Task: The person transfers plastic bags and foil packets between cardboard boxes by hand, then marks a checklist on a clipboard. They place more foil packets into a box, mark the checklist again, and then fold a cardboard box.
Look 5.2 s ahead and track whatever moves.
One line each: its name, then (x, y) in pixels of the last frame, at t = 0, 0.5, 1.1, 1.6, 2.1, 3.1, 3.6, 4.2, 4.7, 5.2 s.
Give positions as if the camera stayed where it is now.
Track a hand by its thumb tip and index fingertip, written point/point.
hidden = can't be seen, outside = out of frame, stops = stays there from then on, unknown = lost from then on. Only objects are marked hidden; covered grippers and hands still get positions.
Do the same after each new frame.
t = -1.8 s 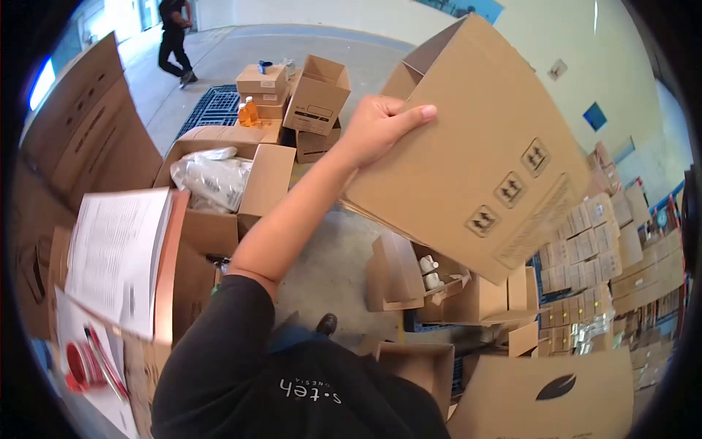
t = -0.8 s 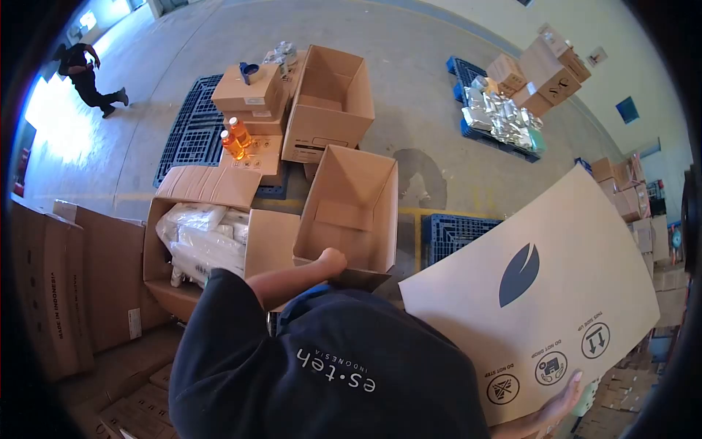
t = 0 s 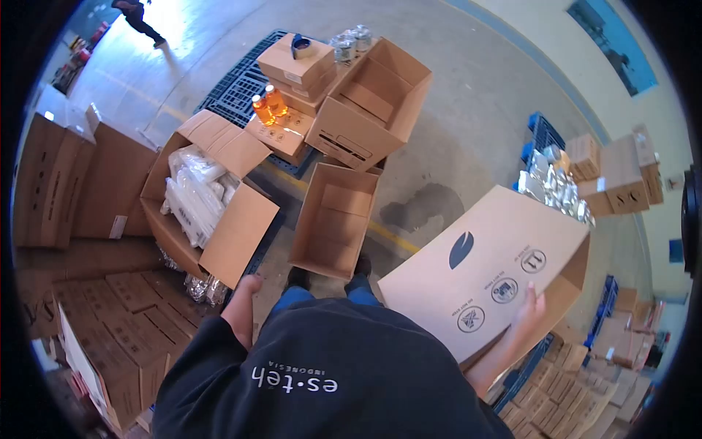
small open cardboard box: (335, 219) (335, 219) (335, 219) (335, 219) (335, 219) (335, 219) (333, 192) (326, 222) (304, 212) (304, 212)
cardboard box with leaf logo: (491, 274) (434, 174) (433, 185) stops
pack of clear plastic bags: hidden hidden hidden hidden hidden (184, 210) (188, 207) (189, 210) (195, 211) (300, 218)
left hand: (263, 284)/(262, 282) (336, 261)/(335, 268) outside unknown
right hand: (533, 283)/(533, 280) (413, 205)/(414, 202) (447, 246)/(444, 250) (323, 258)/(324, 258) (207, 324)/(206, 318) (290, 274)/(298, 279) (290, 202)/(305, 199) (303, 265)/(307, 254) (232, 220)/(244, 202) (309, 239)/(319, 221)

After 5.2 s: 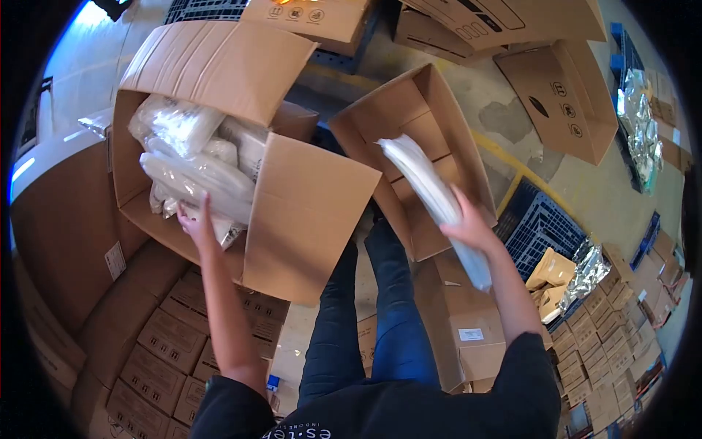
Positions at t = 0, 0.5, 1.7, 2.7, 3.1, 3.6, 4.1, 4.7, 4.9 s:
pack of clear plastic bags: (437, 206) (414, 108) (414, 108) hidden hidden hidden hidden hidden hidden
pack of clear plastic bags: (197, 183) (194, 186) (422, 135) (410, 114) stops
pack of clear plastic bags: hidden hidden (194, 169) (190, 252) (421, 185) (434, 184) (387, 134) (376, 133) (376, 133)
pack of clear plastic bags: (181, 124) (181, 124) (181, 124) (181, 124) (181, 124) (183, 131) (172, 137) (188, 206) (201, 267)
left hand: (207, 194)/(178, 203) (196, 184)/(174, 197) (230, 153)/(192, 179) (197, 269)/(199, 260) (399, 304)/(400, 240) (185, 151)/(186, 160) (184, 142)/(187, 148) (162, 203)/(174, 194) (201, 300)/(204, 283)
right hand: (443, 227)/(449, 183) (407, 208)/(407, 204) (439, 164)/(436, 131) (403, 159)/(381, 151) (459, 215)/(431, 177) (439, 188)/(437, 170) (395, 171)/(392, 162) (391, 145)/(383, 139) (309, 198)/(316, 161)

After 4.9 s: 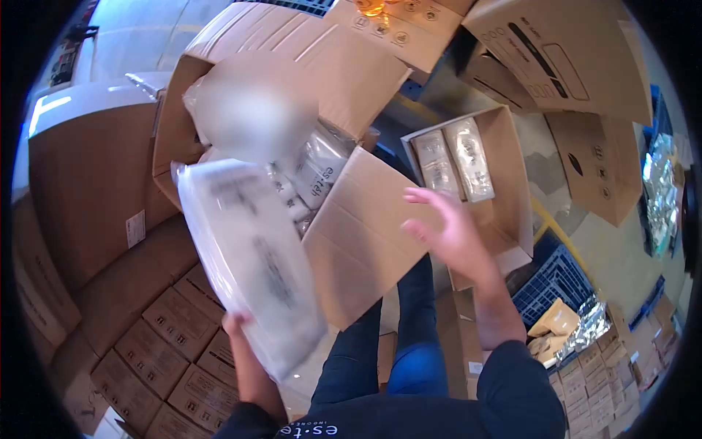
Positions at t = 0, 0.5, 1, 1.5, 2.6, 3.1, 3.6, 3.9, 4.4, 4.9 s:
pack of clear plastic bags: (252, 263) (522, 216) (436, 169) (430, 168) (430, 168) hidden hidden hidden hidden hidden
pack of clear plastic bags: hidden (250, 108) (258, 119) (254, 131) (458, 165) (458, 165) (458, 165) hidden hidden hidden
left hand: (247, 298)/(249, 279) (242, 136)/(232, 138) (251, 98)/(257, 111) (235, 126)/(246, 125) (310, 197)/(294, 178) (319, 266)/(302, 247) (348, 372)/(341, 357) (298, 412)/(302, 406) outside outside
right hand: (407, 223)/(415, 190) (514, 238)/(518, 224) (427, 206)/(430, 201) (465, 185)/(456, 179) (463, 208)/(468, 205) (448, 316)/(449, 312) (488, 171)/(494, 173) (293, 333)/(303, 330) outside outside

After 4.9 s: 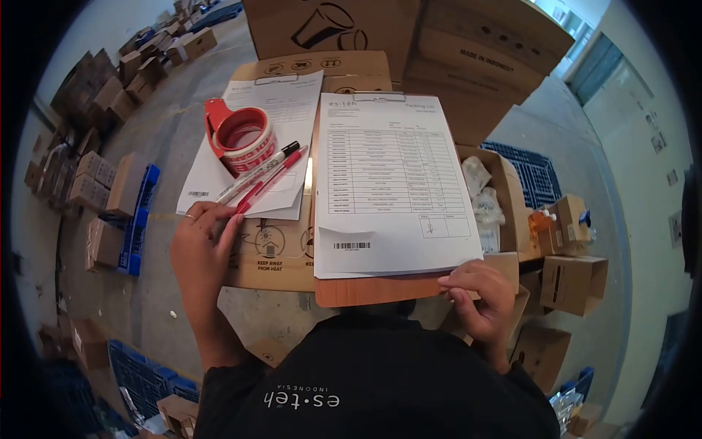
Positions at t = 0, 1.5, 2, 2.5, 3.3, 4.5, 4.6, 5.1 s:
red pen: (270, 180) (530, 250) (529, 218) (469, 139) (471, 136) (505, 174) (510, 174) (501, 239)
printed checklist sheet: (392, 184) (396, 187) (371, 64) (354, 65) (393, 70) (389, 62) (401, 86) (384, 189)
left hand: (236, 217)/(229, 211) (310, 239)/(312, 210) (306, 56)/(305, 52) (305, 77)/(322, 77) (317, 88)/(334, 87) (291, 72)/(320, 77) (286, 68)/(317, 82) (358, 254)/(363, 209)
right hand: (450, 291)/(446, 282) (523, 223)/(510, 224) (531, 198)/(514, 184) (430, 131)/(434, 131) (435, 132)/(441, 137) (495, 145)/(489, 152) (498, 145)/(489, 149) (500, 217)/(519, 173)

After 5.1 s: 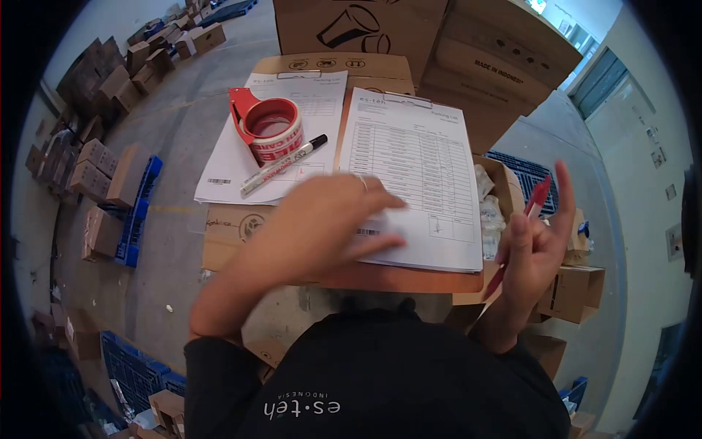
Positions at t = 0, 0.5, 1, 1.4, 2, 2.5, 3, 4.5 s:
large cardboard box with open flaps: (499, 214) (499, 214) (499, 214) (499, 214) (499, 214) (499, 214) (499, 214) (489, 178)
red pen: (519, 236) (230, 180) (206, 172) (223, 182) hidden hidden hidden hidden
left hand: (394, 245)/(398, 202) (257, 226)/(232, 175) (215, 189)/(208, 177) (225, 195)/(213, 175) (246, 325)/(257, 329) (422, 317)/(419, 315) (396, 324)/(390, 323) (444, 237)/(433, 224)
right hand: (525, 212)/(540, 176) (433, 263)/(474, 175) (463, 422)/(437, 407) (578, 391)/(573, 370) (638, 334)/(631, 343) (640, 340)/(642, 340) (497, 328)/(498, 329) (476, 264)/(474, 263)

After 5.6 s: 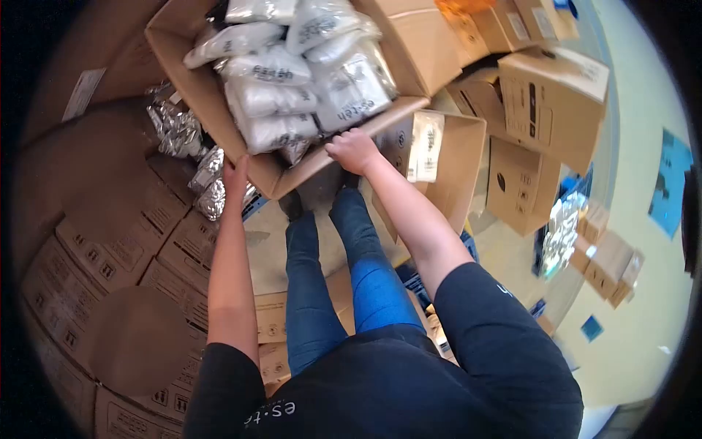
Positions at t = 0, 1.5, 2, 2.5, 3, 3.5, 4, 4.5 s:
small open cardboard box: (433, 170) (433, 170) (433, 170) (420, 186) (419, 185) (422, 198) (436, 198) (436, 198)
large cardboard box with open flaps: (302, 82) (328, 111) stops
silver foil packet: hidden (350, 267) (432, 226) (415, 209) (409, 204) (435, 210) (389, 247) (311, 289)
left hand: (246, 156)/(236, 148) (361, 276)/(349, 271) (410, 174)/(407, 153) (400, 163)/(409, 152) (400, 163)/(410, 155) (406, 165)/(409, 151) (369, 229)/(390, 239) (313, 289)/(316, 279)
right hand: (334, 155)/(336, 155) (373, 294)/(382, 265) (437, 225)/(431, 228) (408, 205)/(415, 219) (398, 197)/(418, 212) (428, 215)/(435, 215) (389, 289)/(401, 264) (325, 304)/(318, 276)

